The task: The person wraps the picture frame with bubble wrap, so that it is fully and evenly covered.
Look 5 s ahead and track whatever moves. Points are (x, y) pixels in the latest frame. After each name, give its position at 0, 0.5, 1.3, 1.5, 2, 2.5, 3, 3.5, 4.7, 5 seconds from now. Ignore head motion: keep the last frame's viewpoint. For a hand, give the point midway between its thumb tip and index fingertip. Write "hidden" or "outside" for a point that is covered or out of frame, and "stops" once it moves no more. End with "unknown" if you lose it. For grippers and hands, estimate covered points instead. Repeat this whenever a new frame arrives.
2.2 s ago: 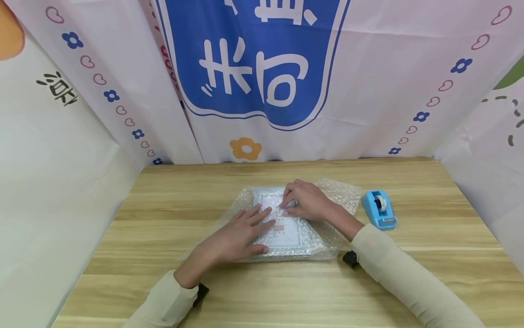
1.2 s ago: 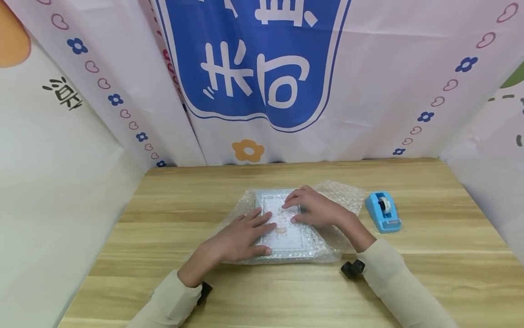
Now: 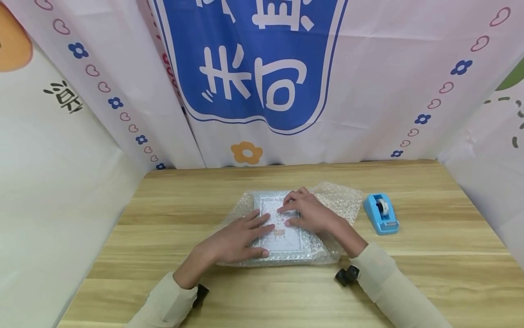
left hand: (263, 238) (221, 217) (208, 228) (210, 224) (221, 220) (237, 219) (257, 218) (267, 222) (269, 231) (274, 239)

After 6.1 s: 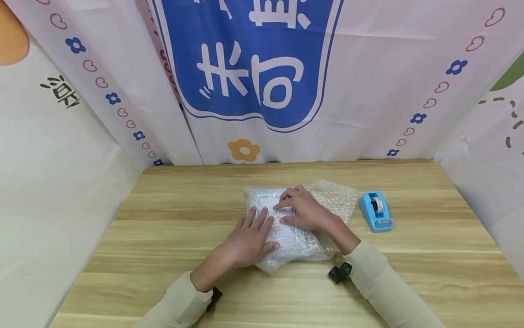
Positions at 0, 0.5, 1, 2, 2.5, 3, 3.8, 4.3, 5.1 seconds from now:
right hand: (270, 215) (269, 217) (270, 220) (271, 219) (270, 220) (271, 221) (271, 220) (274, 217) (326, 186)

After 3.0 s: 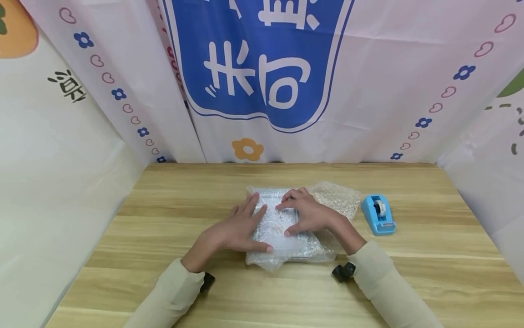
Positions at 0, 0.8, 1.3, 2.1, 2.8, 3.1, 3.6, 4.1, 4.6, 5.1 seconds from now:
right hand: (274, 221) (274, 220) (277, 216) (329, 187) (333, 190) (332, 188) (326, 186) (309, 183) (291, 184) (276, 189)

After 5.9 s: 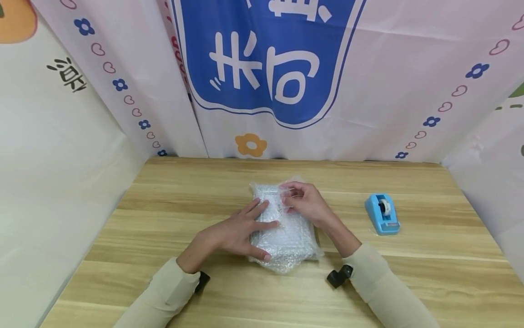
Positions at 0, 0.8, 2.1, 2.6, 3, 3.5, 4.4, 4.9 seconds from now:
right hand: (274, 194) (271, 197) (271, 195) (271, 200) (272, 202) (276, 208) unknown

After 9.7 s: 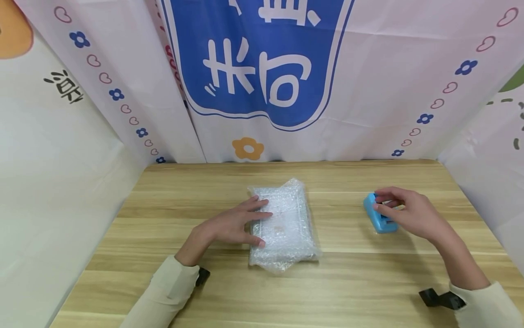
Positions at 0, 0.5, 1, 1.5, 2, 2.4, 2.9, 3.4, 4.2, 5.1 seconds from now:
strip of clear tape: hidden hidden hidden hidden hidden (388, 213) (388, 210) (388, 211) (389, 212) (394, 225)
right hand: (366, 199) (383, 204) (382, 206) (380, 209) (381, 207) (380, 205) (380, 205) (380, 207) (381, 210) (388, 227)

